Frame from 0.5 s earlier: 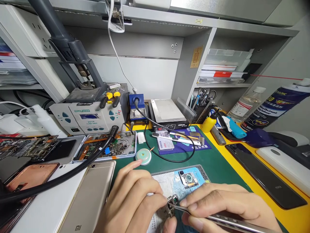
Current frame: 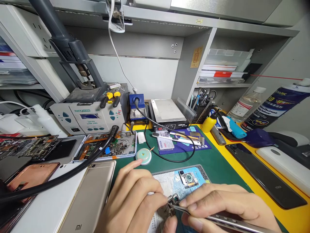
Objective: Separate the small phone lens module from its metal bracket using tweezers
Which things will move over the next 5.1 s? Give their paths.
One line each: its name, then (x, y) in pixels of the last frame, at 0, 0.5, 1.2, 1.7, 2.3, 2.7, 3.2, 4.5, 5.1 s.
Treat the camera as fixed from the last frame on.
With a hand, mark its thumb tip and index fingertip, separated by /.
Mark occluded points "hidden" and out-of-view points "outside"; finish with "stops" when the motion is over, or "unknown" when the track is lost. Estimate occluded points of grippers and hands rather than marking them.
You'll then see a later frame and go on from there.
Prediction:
phone lens module in metal bracket: (171, 203) (170, 201) (169, 199) (167, 198) (167, 198) (168, 199) (169, 202) (171, 204) (171, 201)
metal tweezers: (226, 221) hidden hidden (228, 219) (227, 217) (228, 216) (230, 216) hidden (227, 224)
left hand: (161, 204)/(167, 206) (161, 202)/(165, 204) (158, 201)/(164, 198) (157, 199)/(163, 199) (154, 199)/(161, 198) (156, 198)/(163, 199) (158, 201)/(164, 203) (160, 205)/(166, 207) (176, 212)/(165, 199)

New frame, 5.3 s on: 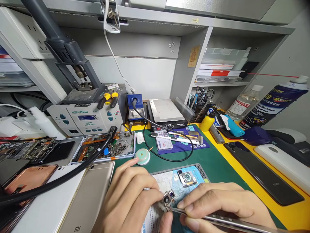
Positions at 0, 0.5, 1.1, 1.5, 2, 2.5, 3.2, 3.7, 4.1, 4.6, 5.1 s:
metal tweezers: (224, 222) (224, 219) (225, 216) (224, 215) (227, 214) (226, 216) (226, 218) (225, 219) (225, 219) (225, 220) (226, 216)
left hand: (160, 202)/(163, 200) (156, 200)/(162, 200) (154, 200)/(160, 200) (154, 199)/(161, 200) (154, 201)/(161, 202) (155, 202)/(163, 204) (158, 205)/(165, 207) (160, 203)/(165, 206) (159, 202)/(164, 202) (158, 200)/(163, 200) (155, 200)/(162, 201)
right hand: (187, 220)/(185, 220) (186, 218)/(186, 219) (188, 214)/(188, 217) (188, 213)/(189, 216) (188, 210)/(189, 212) unknown

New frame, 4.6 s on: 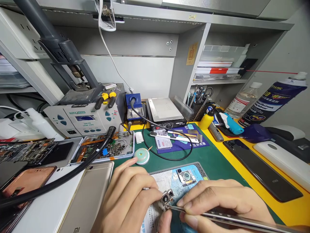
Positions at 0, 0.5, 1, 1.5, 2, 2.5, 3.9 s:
metal tweezers: (224, 218) (224, 215) (225, 213) (227, 212) (227, 211) (226, 215) (225, 220)
right hand: (187, 220)/(186, 225) (169, 209)/(172, 198) (188, 208)/(187, 216) (187, 208)/(185, 213) (186, 206)/(186, 213) (185, 210)/(183, 213) (185, 214)/(185, 216)

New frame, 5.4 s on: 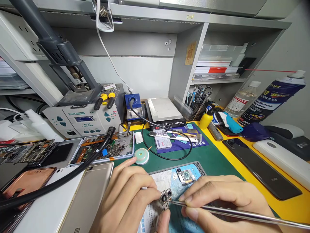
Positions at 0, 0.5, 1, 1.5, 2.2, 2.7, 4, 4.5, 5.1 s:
phone lens module in metal bracket: (165, 198) (165, 199) (166, 201) (167, 202) (168, 203) (169, 203) (168, 199) stops
left hand: (154, 198)/(161, 199) (153, 198)/(160, 199) (154, 200)/(162, 200) (156, 201)/(163, 204) (158, 203)/(164, 204) (159, 203)/(165, 204) (156, 201)/(164, 200) (154, 202)/(162, 202) (154, 202)/(161, 201)
right hand: (186, 207)/(185, 212) (188, 204)/(187, 209) (186, 204)/(185, 211) (187, 204)/(186, 209) (187, 204)/(184, 207) (175, 202)/(178, 204) (183, 213)/(183, 215) (188, 208)/(187, 213) (189, 205)/(189, 216)

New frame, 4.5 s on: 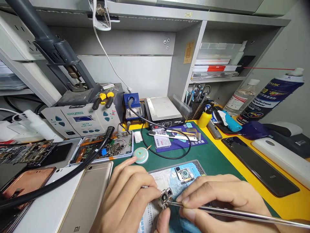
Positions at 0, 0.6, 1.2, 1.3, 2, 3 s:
metal tweezers: (225, 212) (225, 208) (227, 206) (227, 206) (227, 206) (225, 210)
right hand: (186, 206)/(185, 211) (188, 202)/(187, 213) (172, 190)/(178, 193) (175, 191)/(180, 196) (190, 201)/(185, 206) (186, 205)/(183, 209)

